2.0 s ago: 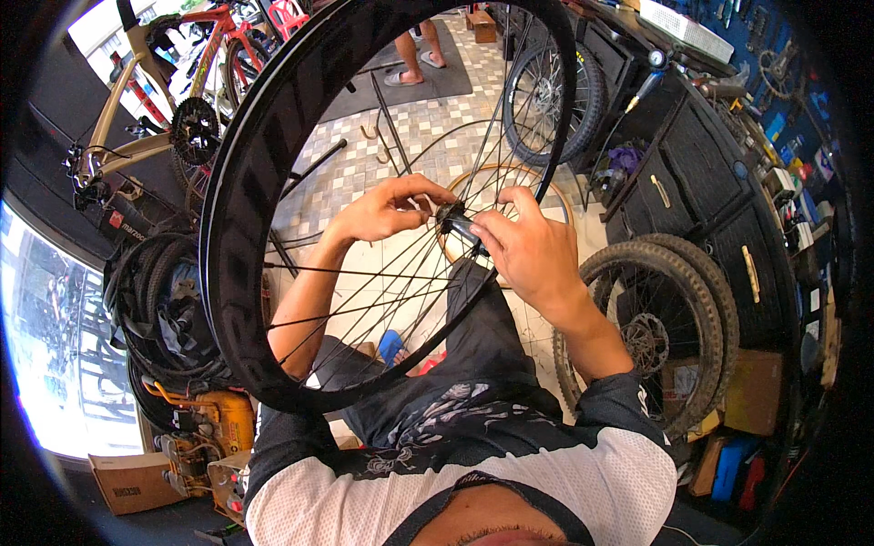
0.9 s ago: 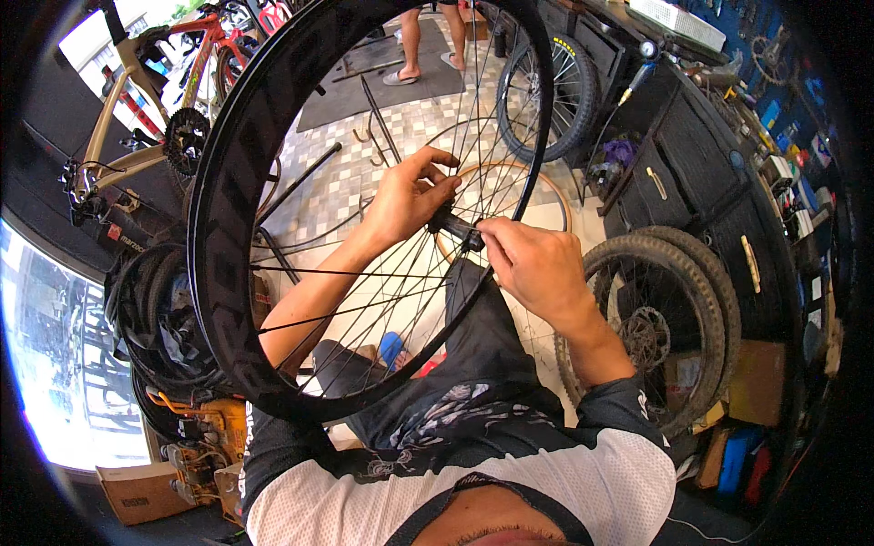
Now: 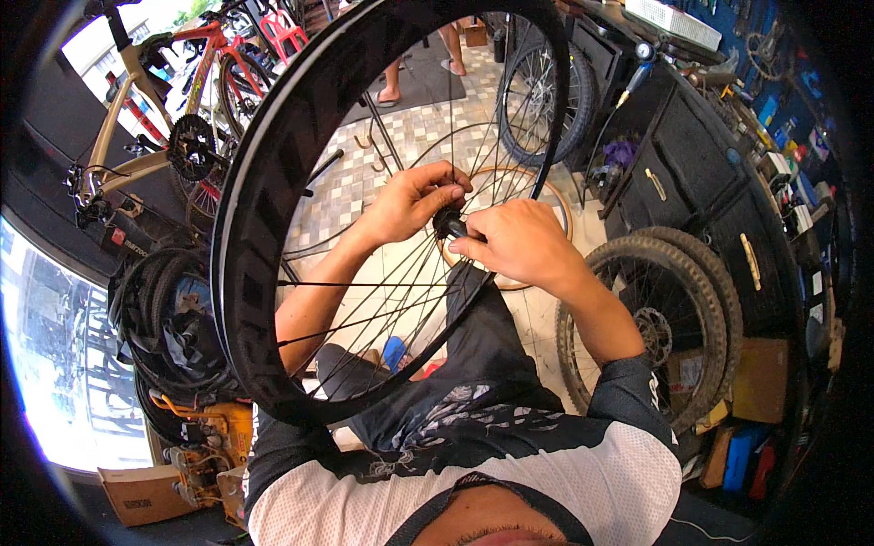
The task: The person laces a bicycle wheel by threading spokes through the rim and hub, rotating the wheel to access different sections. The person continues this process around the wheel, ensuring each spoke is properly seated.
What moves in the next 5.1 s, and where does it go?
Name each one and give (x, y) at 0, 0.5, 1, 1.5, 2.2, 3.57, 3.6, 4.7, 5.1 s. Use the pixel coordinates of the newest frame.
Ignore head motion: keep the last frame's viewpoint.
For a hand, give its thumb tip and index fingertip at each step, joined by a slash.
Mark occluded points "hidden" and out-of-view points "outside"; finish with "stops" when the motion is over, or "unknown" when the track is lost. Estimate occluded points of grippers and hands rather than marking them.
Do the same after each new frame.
black deep-rim bicycle wheel: (455, 225) (453, 217) (456, 220) (432, 226) (446, 220) (458, 254) (458, 255) (462, 241) (467, 239)
thin black spoke: (457, 227) (499, 244) (498, 182) (457, 180) (441, 216) (386, 226) (387, 226) (397, 207) (396, 206)
left hand: (458, 193)/(463, 191) (446, 183)/(444, 167) (456, 196)/(452, 165) (287, 168)/(315, 120) (297, 200)/(324, 158) (319, 175)/(341, 161) (320, 180)/(342, 164) (329, 185)/(336, 163) (318, 193)/(332, 169)
right hand: (454, 248)/(485, 240) (551, 278)/(547, 262) (544, 182)/(544, 176) (484, 165)/(482, 164) (456, 244)/(454, 221) (417, 266)/(433, 248) (416, 265)/(433, 249) (429, 237)/(431, 219) (430, 240)/(426, 222)

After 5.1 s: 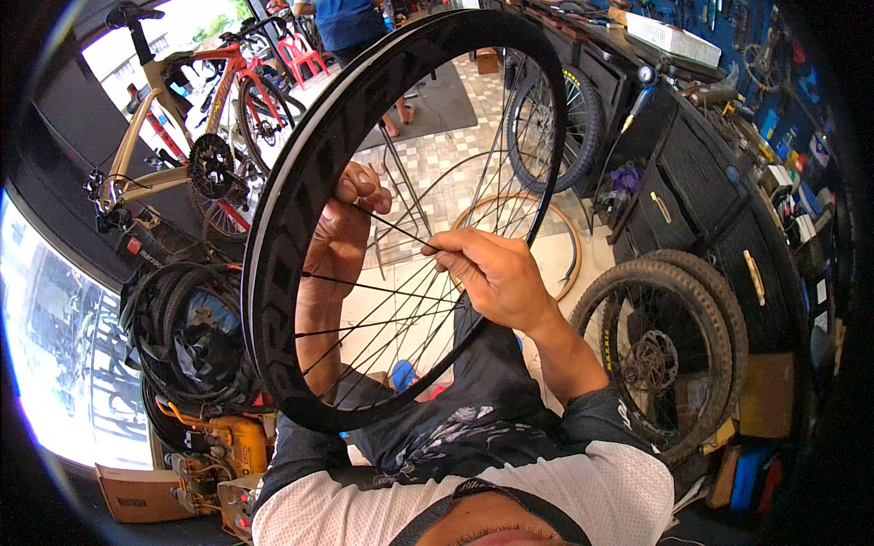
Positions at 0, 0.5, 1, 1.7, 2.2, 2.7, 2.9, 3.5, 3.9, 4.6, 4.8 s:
black deep-rim bicycle wheel: (467, 262) (466, 248) (460, 248) (459, 242) (449, 241) (438, 246) (446, 252) (446, 250) (454, 255) (460, 256) (461, 254)
thin black spoke: (403, 231) (383, 220) (371, 228) (375, 207) (364, 212) (341, 235) (358, 248) (343, 242) (352, 263) (366, 252) (367, 246)
thin black spoke: hidden (478, 156) (474, 191) (447, 169) (388, 146) (483, 200) (517, 217) (471, 264) (444, 237) (381, 183) (401, 198)
left hand: (333, 217)/(345, 196) (444, 152)/(451, 144) (458, 177)/(454, 171) (435, 205)/(442, 204) (437, 229)/(455, 212) (409, 232)/(420, 186) (421, 237)/(441, 217) (417, 215)/(432, 220) (427, 218)/(439, 227) (354, 167)/(370, 175) (368, 174)/(383, 183)
right hand: (435, 264)/(431, 246) (495, 184)/(508, 158) (486, 188)/(493, 168) (456, 127)/(467, 118) (372, 106)/(378, 94) (539, 182)/(536, 172) (589, 199)/(584, 194) (502, 294)/(499, 276) (456, 279)/(468, 237) (482, 250)/(476, 242) (482, 251)/(478, 237)

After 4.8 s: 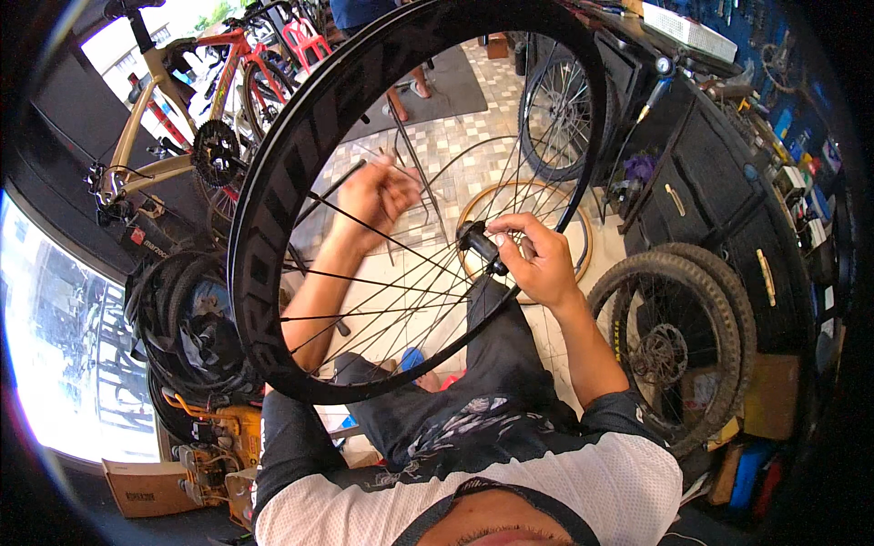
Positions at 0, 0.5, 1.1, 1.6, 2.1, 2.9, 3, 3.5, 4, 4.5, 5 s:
black deep-rim bicycle wheel: (481, 244) (481, 248) (497, 239) (510, 241) (501, 242) (492, 245) (492, 245) (485, 245) (482, 242) (484, 239) (481, 232)
thin black spoke: (382, 235) (406, 242) (413, 195) (432, 223) (425, 234) (409, 227) (410, 226) (405, 227) (399, 222) (391, 215) (390, 206)
thin black spoke: (417, 184) (454, 214) (497, 193) (527, 115) (454, 142) (438, 149) (438, 148) (431, 148) (425, 148) (418, 155) (423, 149)
left hand: (382, 159)/(398, 168) (439, 190)/(452, 198) (373, 130)/(422, 112) (419, 95)/(434, 80) (408, 89)/(425, 91) (401, 104)/(422, 105) (403, 96)/(425, 100) (389, 101)/(412, 102) (376, 105)/(401, 94) (362, 97)/(389, 88) (354, 90)/(384, 77)
right hand: (502, 241)/(498, 227) (476, 253)/(466, 234) (518, 176)/(508, 162) (519, 152)/(527, 129) (451, 162)/(456, 137) (430, 163)/(435, 138) (430, 164)/(437, 141) (421, 164)/(433, 146) (418, 161)/(434, 149) (414, 166)/(434, 145) (415, 153)/(418, 136)

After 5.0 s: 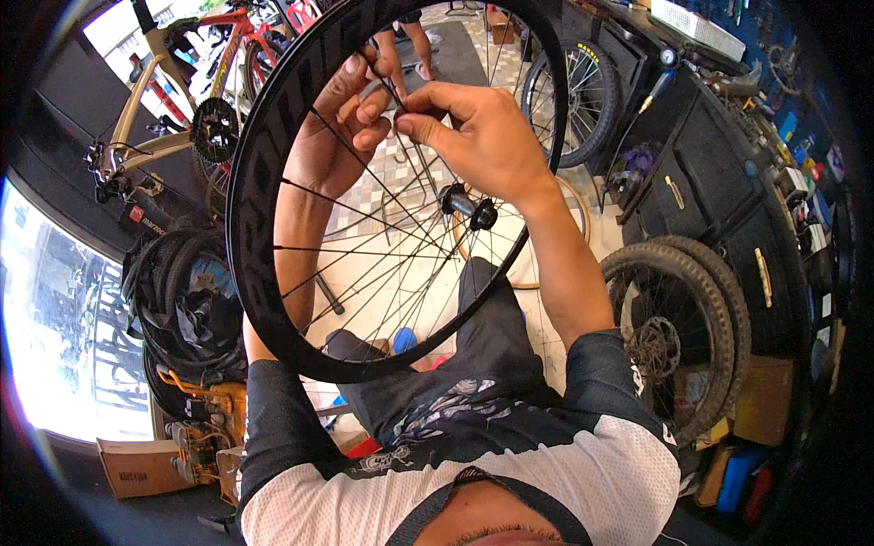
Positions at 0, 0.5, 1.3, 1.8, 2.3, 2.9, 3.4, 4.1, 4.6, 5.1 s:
black deep-rim bicycle wheel: (467, 206) (451, 190) (453, 186) (453, 187) (448, 187) (443, 188) (459, 188) (469, 195) (447, 201) (447, 199)
left hand: (343, 65)/(373, 52) (327, 61)/(348, 35) (296, 89)/(331, 46) (297, 89)/(334, 44) (303, 83)/(332, 35) (315, 77)/(347, 32) (314, 74)/(346, 22) (355, 229)/(375, 241) (365, 192)/(370, 193) (374, 192)/(381, 192)
right hand: (402, 126)/(406, 110) (413, 302)/(411, 289) (377, 250)/(382, 239) (376, 307)/(408, 282) (370, 282)/(408, 274) (370, 249)/(384, 243) (493, 121)/(511, 110) (482, 154)/(475, 143) (450, 168)/(448, 139) (450, 188)/(464, 181)

